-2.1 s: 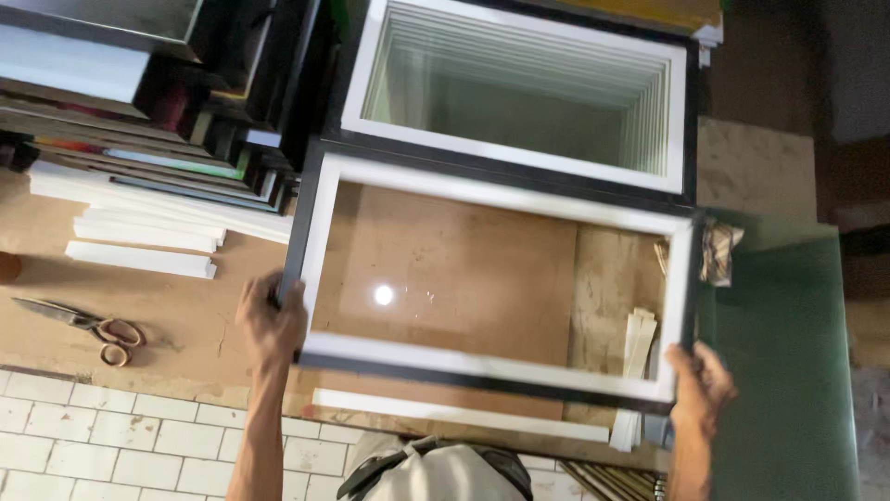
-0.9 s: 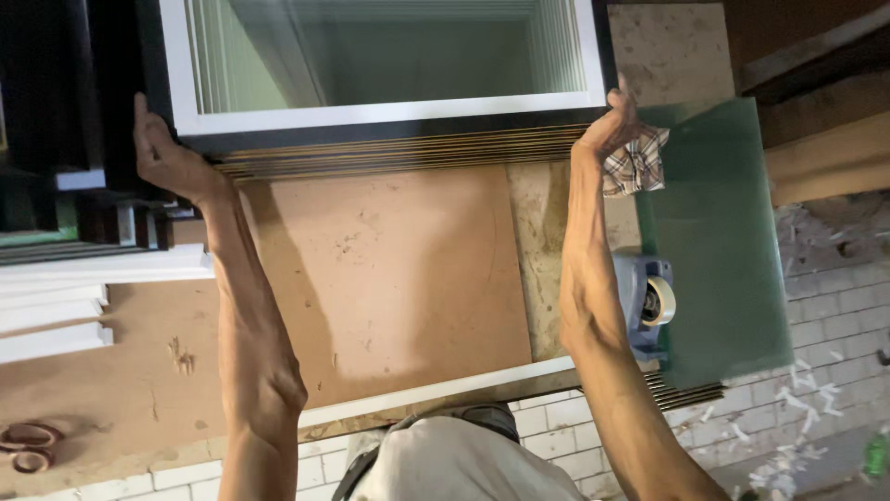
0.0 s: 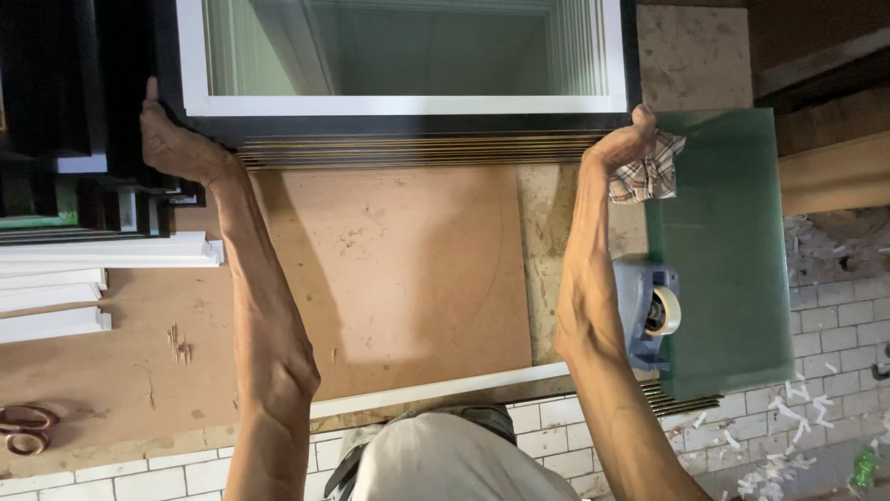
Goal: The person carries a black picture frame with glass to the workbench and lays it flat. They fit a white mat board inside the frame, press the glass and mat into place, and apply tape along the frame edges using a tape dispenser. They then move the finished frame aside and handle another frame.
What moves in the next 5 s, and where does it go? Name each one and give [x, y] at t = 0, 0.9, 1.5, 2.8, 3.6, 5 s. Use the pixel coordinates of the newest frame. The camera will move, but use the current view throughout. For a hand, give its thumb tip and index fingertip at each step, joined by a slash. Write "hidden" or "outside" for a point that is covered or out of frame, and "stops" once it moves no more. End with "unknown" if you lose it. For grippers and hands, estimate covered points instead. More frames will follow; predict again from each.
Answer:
black glazed frame with white mat border: [398, 39] [407, 33] [426, 87] stops
black rectangular picture frame: hidden hidden hidden [662, 404] [664, 447] [422, 251]
left hand: [130, 94]/[146, 58] [122, 98]/[144, 58] [300, 241]/[304, 226] [470, 468]/[487, 465] [580, 477]/[586, 462] [270, 319]/[240, 297]
right hand: [657, 96]/[645, 88] [655, 102]/[653, 75] [565, 299]/[560, 280] [628, 402]/[631, 401] [643, 459]/[642, 449] [497, 335]/[499, 313]

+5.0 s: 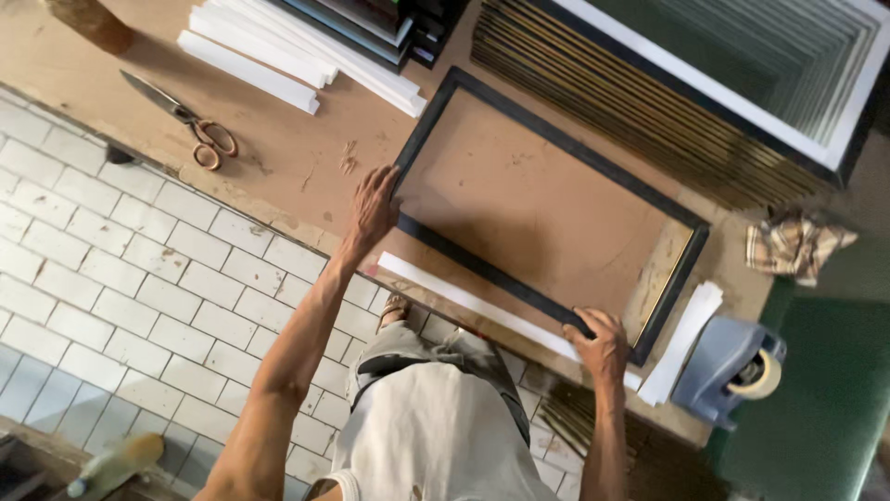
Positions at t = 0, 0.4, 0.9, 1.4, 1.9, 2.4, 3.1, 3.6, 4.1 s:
black rectangular picture frame: [549, 216] [543, 217] [545, 214] [531, 213] stops
clear glass pane: hidden hidden hidden hidden hidden [769, 394] [800, 385] outside [775, 314]
left hand: [405, 191]/[400, 158] [390, 200]/[389, 171] [401, 210]/[394, 181] [387, 231]/[391, 208] [413, 223]/[432, 208] [536, 308]/[543, 301] [535, 272]/[539, 264] [639, 280]/[658, 259] unknown
right hand: [564, 327]/[578, 309] [565, 330]/[573, 310] [524, 305]/[538, 283] [522, 358]/[537, 342] outside [709, 461]/[712, 469] outside outside outside

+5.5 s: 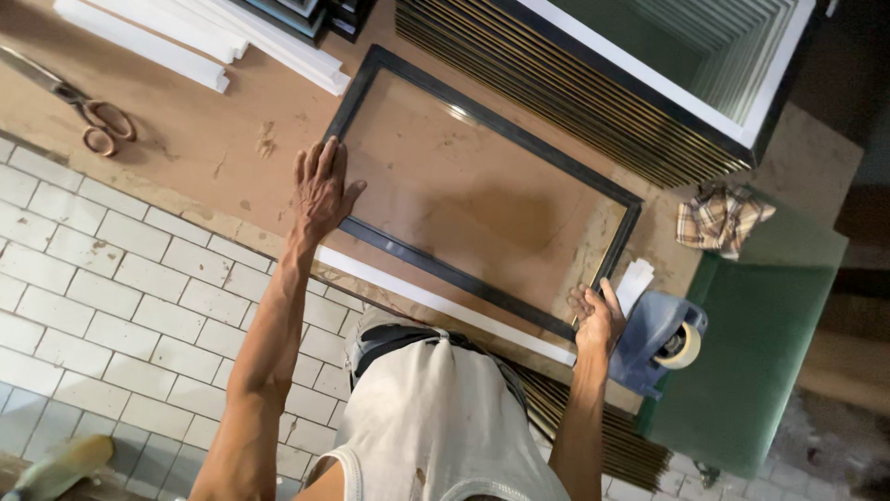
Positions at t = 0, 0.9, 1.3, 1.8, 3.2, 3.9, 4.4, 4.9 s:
black rectangular picture frame: [476, 198] [458, 190] [458, 190] [458, 190] [455, 180] [455, 186] [459, 178] [463, 178]
clear glass pane: [476, 198] [458, 190] [458, 190] [458, 190] [455, 180] [455, 186] [459, 178] [463, 178]
left hand: [371, 180]/[345, 134] [352, 170]/[328, 135] [363, 172]/[335, 134] [360, 174]/[333, 139] [352, 165]/[321, 130] [349, 168]/[319, 134] [349, 165]/[318, 129] [349, 161]/[319, 125]
right hand: [588, 290]/[603, 273] [560, 317]/[582, 290] [564, 297]/[596, 257] [594, 233]/[619, 212] [564, 322]/[572, 322] [566, 323]/[571, 326] [568, 323]/[572, 327] [566, 320]/[586, 319]

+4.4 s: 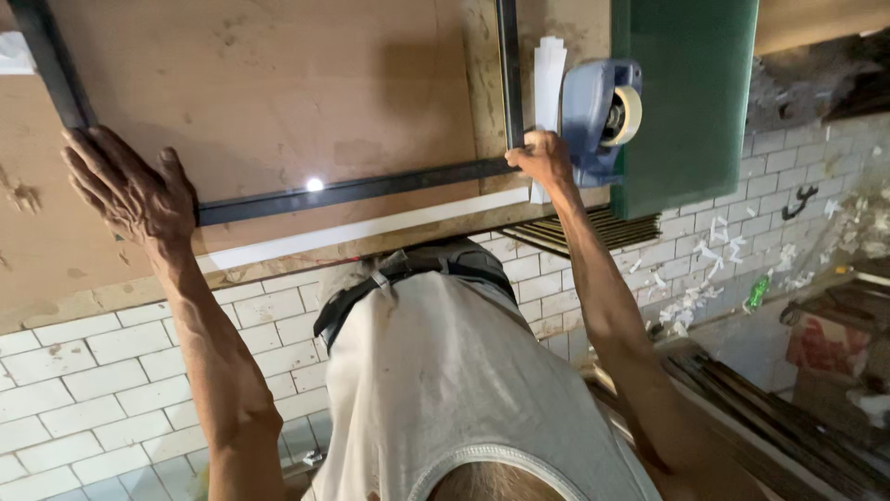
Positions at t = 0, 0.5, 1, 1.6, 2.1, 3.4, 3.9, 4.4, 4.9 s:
black rectangular picture frame: [289, 77] [294, 72] [294, 84] [306, 63] stops
clear glass pane: [289, 77] [294, 72] [294, 84] [306, 63] stops
left hand: [163, 143]/[91, 123] [158, 138]/[86, 117] [210, 169]/[150, 143] [132, 153]/[95, 144] [150, 162]/[122, 143] [450, 88]/[430, 18] [171, 121]/[95, 93] [141, 148]/[92, 119] [115, 151]/[73, 126]
right hand: [508, 151]/[514, 153] [505, 149]/[524, 135] [489, 180]/[513, 149] [442, 68]/[487, 15] [190, 99]/outside [448, 131]/[472, 79] [452, 122]/[479, 69] [188, 159]/[191, 101] [384, 153]/[407, 104]

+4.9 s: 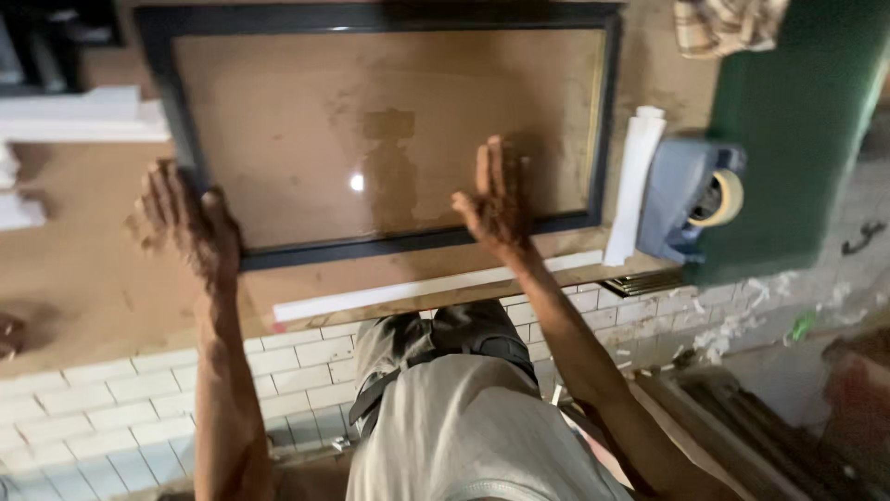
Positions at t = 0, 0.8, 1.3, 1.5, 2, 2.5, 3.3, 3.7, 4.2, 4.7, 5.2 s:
long white mat strip: hidden hidden hidden hidden hidden hidden [438, 270] [438, 270] [427, 276] [429, 284] [436, 203]
left hand: [209, 193]/[172, 166] [226, 195]/[194, 170] [231, 192]/[197, 163] [223, 187]/[193, 163] [212, 186]/[184, 163] [204, 184]/[173, 161] [270, 170]/[225, 136] [473, 265]/[477, 243] [405, 290]/[409, 269] [400, 292]/[399, 287] [269, 199]/[265, 193]
right hand: [454, 198]/[484, 151] [431, 88]/[482, 31] [245, 188]/[218, 121] [378, 124]/[386, 63] [447, 187]/[472, 122] [301, 158]/[279, 93] [525, 311]/[507, 290] [534, 304]/[519, 292] [553, 262]/[555, 244] [560, 266]/[564, 260] [598, 179]/[596, 170]

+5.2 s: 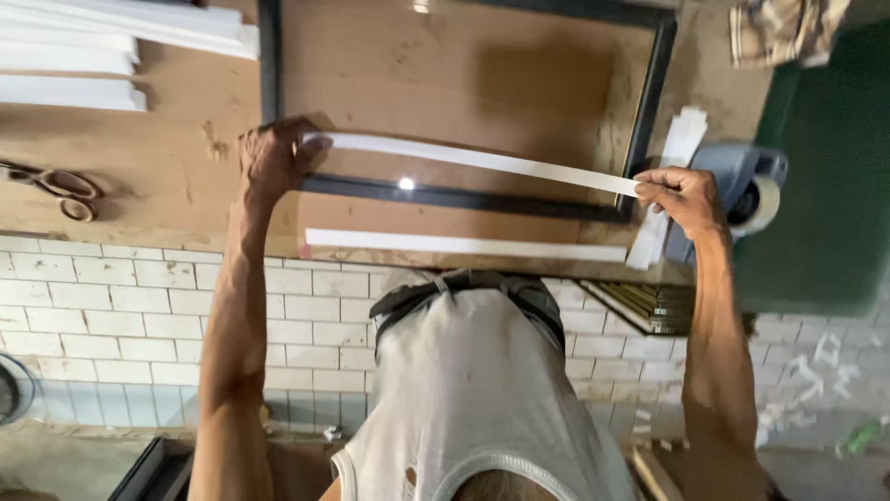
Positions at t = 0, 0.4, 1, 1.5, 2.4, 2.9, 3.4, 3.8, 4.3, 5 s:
long white mat strip: [470, 157] [471, 54] outside outside [474, 5] stops
long white mat strip: hidden hidden hidden hidden [462, 246] [458, 245] [458, 244] [478, 187] [463, 174] [455, 182]
left hand: [324, 140]/[323, 135] [334, 65]/[330, 55] [348, 32]/outside [343, 27]/outside [419, 152]/[417, 126] [447, 253]/[452, 233] [440, 260]/[449, 252] [370, 187]/[365, 173] [330, 162]/[327, 153] [321, 175]/[306, 171]
right hand: [636, 187]/[635, 179] [628, 84]/[635, 69] [636, 43]/[677, 19] [626, 66]/[659, 31] [620, 260]/[631, 241] [606, 263]/[606, 248] [600, 269]/[603, 265] [632, 212]/[633, 202] [615, 182]/[617, 174] [601, 196]/[618, 185]

